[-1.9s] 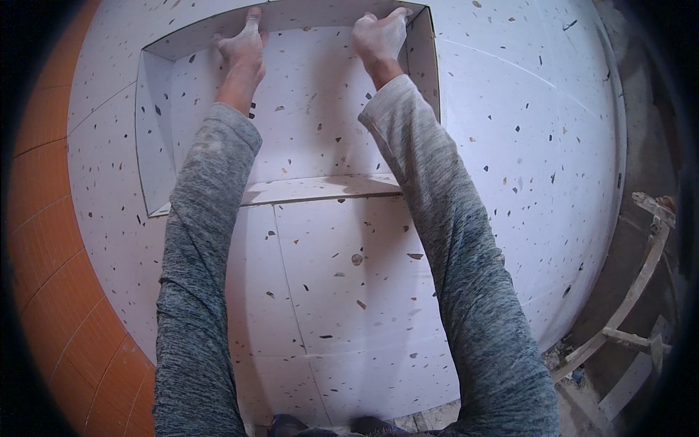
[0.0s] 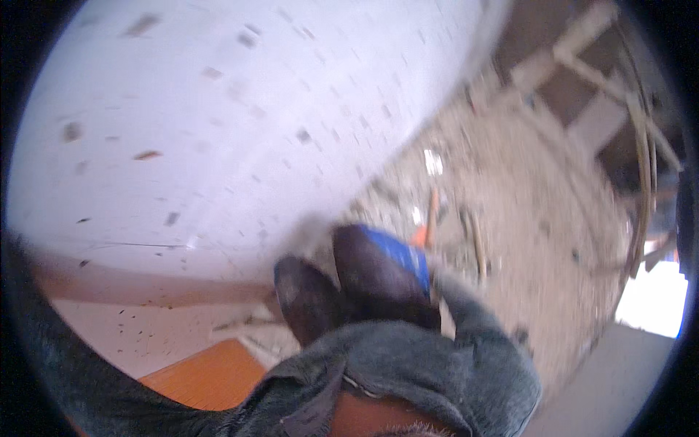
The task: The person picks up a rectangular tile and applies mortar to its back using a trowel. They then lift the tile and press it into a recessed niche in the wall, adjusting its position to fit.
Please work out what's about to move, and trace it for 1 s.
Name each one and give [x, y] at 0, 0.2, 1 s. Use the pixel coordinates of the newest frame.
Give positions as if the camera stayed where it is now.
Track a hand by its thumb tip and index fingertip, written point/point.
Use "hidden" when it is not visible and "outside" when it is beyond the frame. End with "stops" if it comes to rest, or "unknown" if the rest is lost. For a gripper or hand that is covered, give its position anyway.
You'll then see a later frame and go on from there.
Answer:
mallet with wooden handle: [430, 227] [431, 230] [497, 65]
right hand: [420, 255]/[421, 243] [410, 243]/[412, 230] [442, 178]/[502, 84]

